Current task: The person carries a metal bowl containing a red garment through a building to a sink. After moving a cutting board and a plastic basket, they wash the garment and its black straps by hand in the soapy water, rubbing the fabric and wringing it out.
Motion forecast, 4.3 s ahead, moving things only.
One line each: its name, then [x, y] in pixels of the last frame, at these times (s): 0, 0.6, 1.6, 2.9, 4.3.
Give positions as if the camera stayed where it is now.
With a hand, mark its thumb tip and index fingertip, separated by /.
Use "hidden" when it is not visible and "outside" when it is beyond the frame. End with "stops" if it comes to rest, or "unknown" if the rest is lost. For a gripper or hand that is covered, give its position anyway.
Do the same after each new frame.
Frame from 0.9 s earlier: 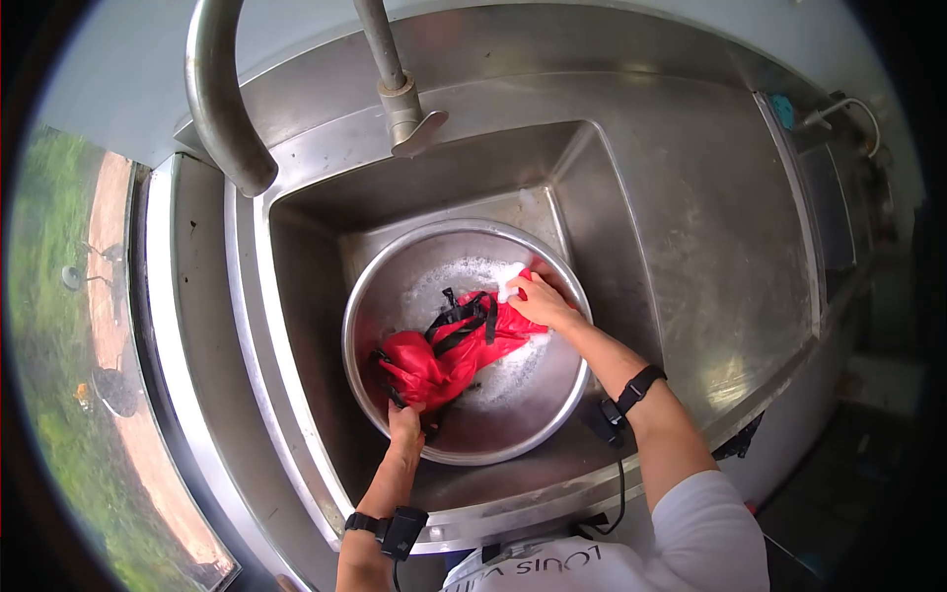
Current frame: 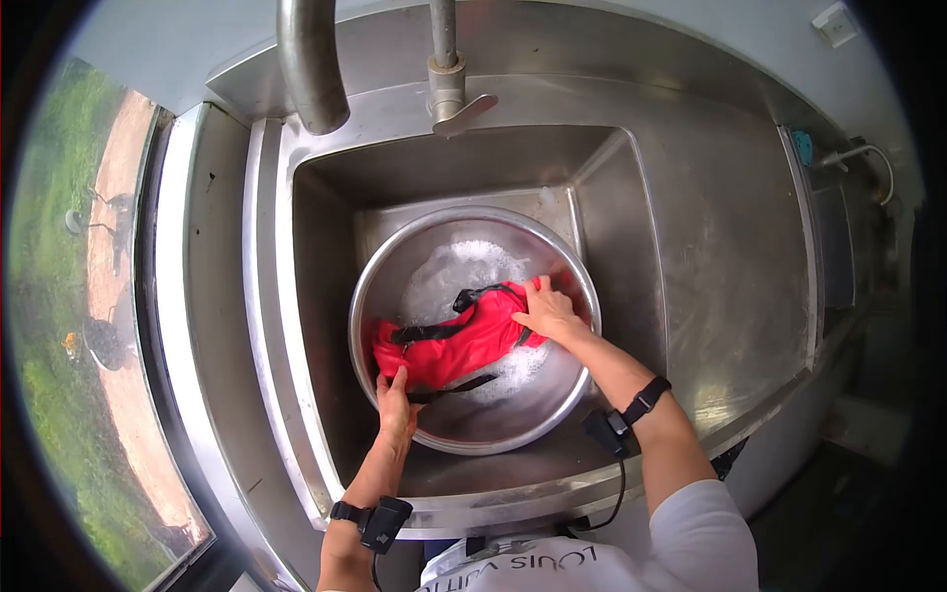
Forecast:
red garment with black straps: [459, 340] [478, 316] [512, 435] [482, 377] [444, 387]
left hand: [406, 366]/[394, 360] [413, 393]/[400, 375] [480, 384]/[498, 375] [514, 398]/[502, 385] [415, 390]/[447, 379]
right hand: [509, 319]/[520, 286] [483, 324]/[472, 297] [572, 472]/[530, 432] [465, 363]/[462, 340] [465, 424]/[456, 410]

